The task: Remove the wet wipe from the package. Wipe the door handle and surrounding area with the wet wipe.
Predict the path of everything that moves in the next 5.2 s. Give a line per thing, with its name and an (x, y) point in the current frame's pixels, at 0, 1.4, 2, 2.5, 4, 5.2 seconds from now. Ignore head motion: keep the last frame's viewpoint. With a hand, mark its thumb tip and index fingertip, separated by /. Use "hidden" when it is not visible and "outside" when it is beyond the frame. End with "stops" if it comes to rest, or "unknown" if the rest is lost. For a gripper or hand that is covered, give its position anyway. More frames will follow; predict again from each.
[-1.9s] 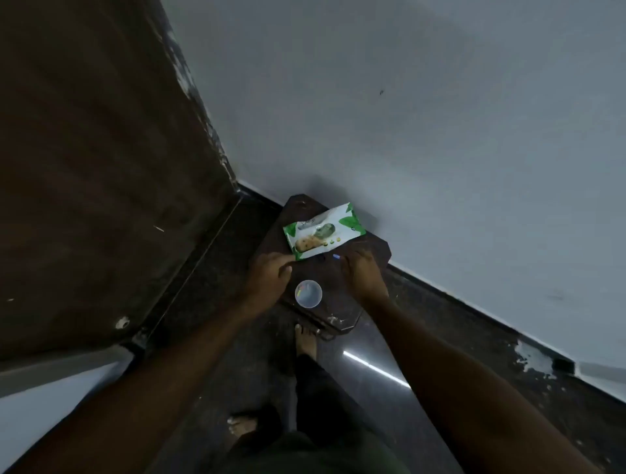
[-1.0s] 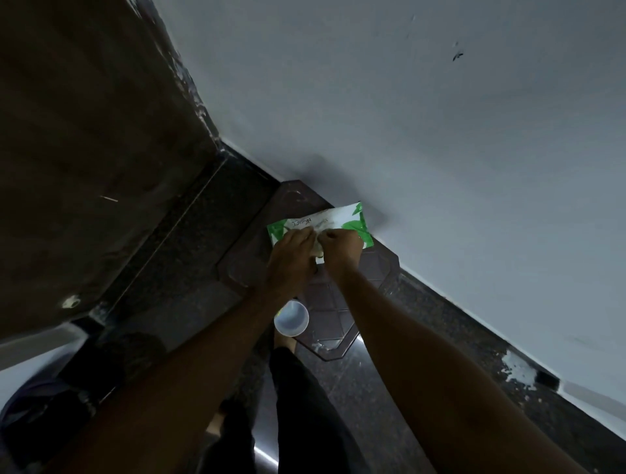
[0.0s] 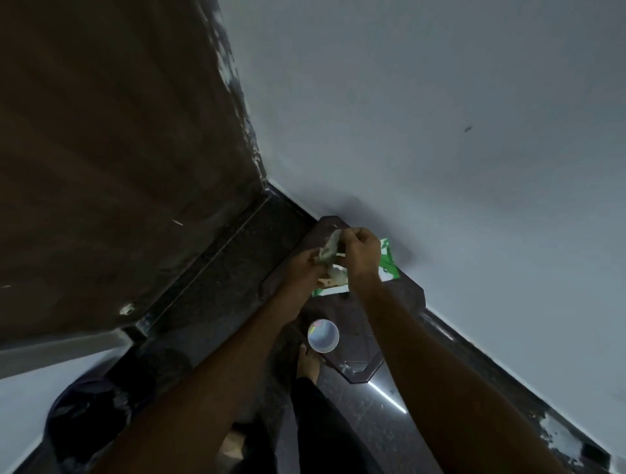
crumpled pale green wet wipe: (331, 246) outside outside outside hidden hidden
left hand: (327, 265)/(329, 255) outside outside outside outside outside
right hand: (343, 239)/(337, 238) outside outside outside outside outside

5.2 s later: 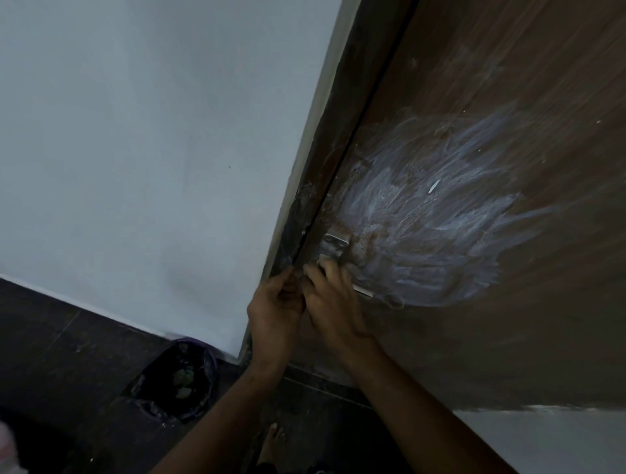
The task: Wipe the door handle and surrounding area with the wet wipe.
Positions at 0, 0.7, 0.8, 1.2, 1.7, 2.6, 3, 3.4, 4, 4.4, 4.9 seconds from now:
crumpled pale green wet wipe: hidden (343, 315) (346, 314) (358, 308) (346, 294) (365, 305) (346, 301) (375, 298) (345, 286) (334, 270) (333, 277)
left hand: (302, 292)/(295, 265) (321, 302)/(316, 290) (320, 303)/(319, 292) (342, 314)/(334, 297) (347, 303)/(349, 295) (335, 292)/(334, 279) (330, 300)/(336, 290) (317, 292)/(316, 283) (317, 288)/(318, 277) (309, 293)/(313, 277) (312, 299)/(318, 281)
right hand: (306, 291)/(301, 279) (346, 294)/(343, 287) (317, 280)/(316, 281) (356, 300)/(361, 289) (353, 297)/(357, 284) (375, 302)/(369, 294) (338, 293)/(335, 287) (377, 296)/(373, 287) (353, 277)/(342, 287) (334, 263)/(332, 268) (340, 271)/(338, 272)

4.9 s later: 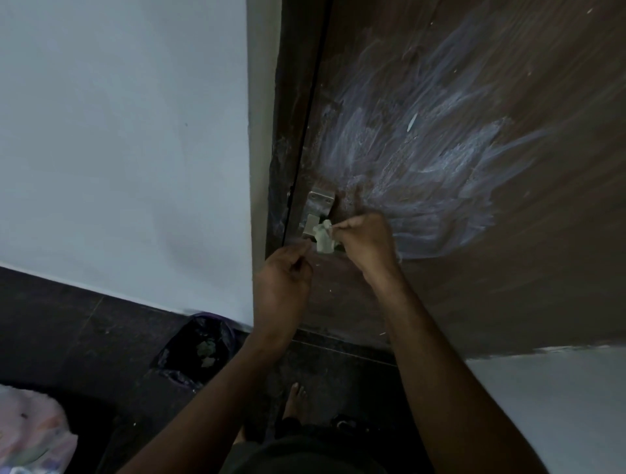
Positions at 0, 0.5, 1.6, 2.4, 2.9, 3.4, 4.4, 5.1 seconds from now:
crumpled pale green wet wipe: (324, 237) (356, 247) (358, 253) (350, 257) (332, 254) (304, 245) (304, 219) (310, 211)
left hand: (303, 260)/(308, 241) (307, 264)/(315, 247) (320, 267)/(322, 246) (334, 262)/(333, 247) (315, 253)/(316, 242) (294, 250)/(302, 239) (294, 225)/(295, 213) (299, 213)/(299, 201)
right hand: (330, 230)/(328, 231) (364, 244)/(361, 245) (363, 253)/(366, 252) (343, 266)/(340, 257) (329, 260)/(324, 252) (306, 250)/(302, 243) (306, 283)/(295, 273) (312, 280)/(305, 270)

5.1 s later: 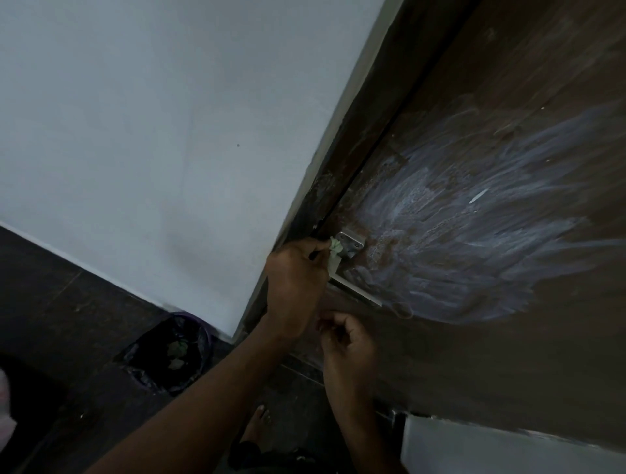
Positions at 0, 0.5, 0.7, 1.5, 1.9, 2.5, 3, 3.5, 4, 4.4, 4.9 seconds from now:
crumpled pale green wet wipe: (335, 251) (347, 249) (347, 237) (334, 237) (355, 257) (337, 249) (350, 263) (346, 265) (349, 264) (342, 271) (311, 261)
left hand: (323, 250)/(325, 238) (337, 249)/(337, 238) (340, 246)/(349, 233) (319, 250)/(327, 230) (326, 250)/(329, 234) (319, 256)/(323, 239) (312, 275)/(316, 262) (330, 290)/(344, 291) (344, 277)/(351, 266) (326, 279)/(329, 274) (313, 264)/(314, 266)
right hand: (320, 325)/(317, 314) (355, 273)/(360, 252) (336, 254)/(333, 243) (349, 240)/(346, 227) (365, 265)/(366, 257) (335, 256)/(337, 256) (352, 261)/(353, 255) (347, 268)/(338, 273) (360, 277)/(345, 263) (380, 284)/(364, 273) (372, 279)/(356, 272)

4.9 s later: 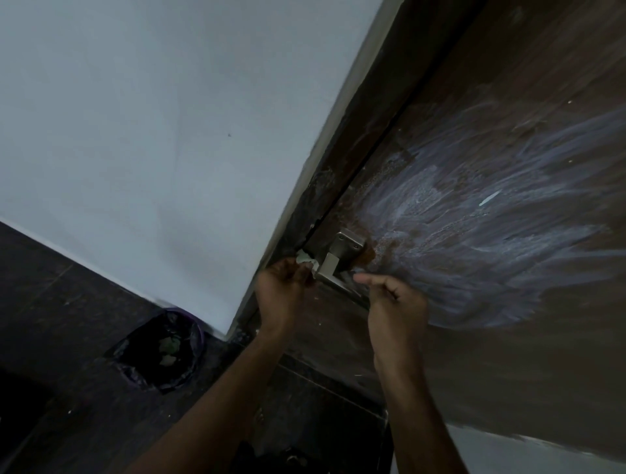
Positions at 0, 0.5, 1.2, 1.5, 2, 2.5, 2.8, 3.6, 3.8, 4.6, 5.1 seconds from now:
crumpled pale green wet wipe: (307, 261) (309, 252) (315, 282) (328, 279) (350, 276) (360, 281) (346, 265) (349, 244) (327, 229) (336, 233) (341, 257)
left hand: (309, 264)/(311, 266) (304, 262)/(304, 247) (315, 282)/(321, 278) (323, 280)/(330, 280) (311, 279)/(317, 274) (313, 251)/(318, 244) (311, 258)/(316, 249) (322, 259)/(323, 242) (323, 253)/(324, 231) (325, 252)/(328, 241) (316, 250)/(319, 253)
right hand: (371, 282)/(355, 275) (369, 284)/(354, 275) (334, 304)/(330, 297) (326, 285)/(314, 278) (338, 302)/(342, 286) (370, 274)/(370, 277) (352, 257)/(348, 255) (357, 240)/(364, 235) (333, 228)/(336, 234) (340, 252)/(341, 231) (367, 284)/(365, 266)

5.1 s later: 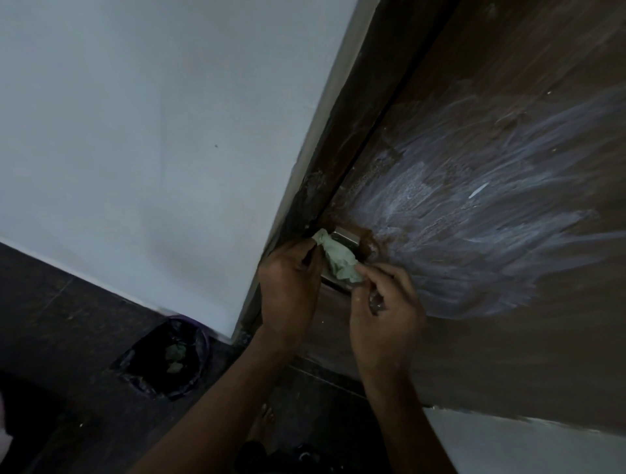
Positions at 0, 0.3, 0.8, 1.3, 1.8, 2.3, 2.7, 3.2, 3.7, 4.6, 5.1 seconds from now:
crumpled pale green wet wipe: (337, 256) (307, 252) (291, 268) (304, 280) (317, 292) (367, 308) (329, 292) (348, 259) (355, 246) (325, 224) (315, 230)
left hand: (312, 250)/(315, 254) (301, 265)/(304, 269) (318, 284)/(322, 283) (322, 285)/(327, 288) (322, 302)/(329, 298) (306, 288)/(314, 288) (306, 269)/(314, 258) (316, 264)/(325, 235) (317, 263)/(325, 234) (306, 272)/(317, 247) (303, 284)/(315, 268)
right hand: (364, 281)/(361, 264) (363, 285)/(358, 269) (333, 318)/(325, 316) (332, 320)/(324, 324) (334, 299)/(318, 292) (379, 297)/(376, 301) (342, 264)/(336, 271) (354, 252)/(355, 242) (360, 244)/(368, 232) (329, 243)/(327, 223) (319, 246)/(316, 232)

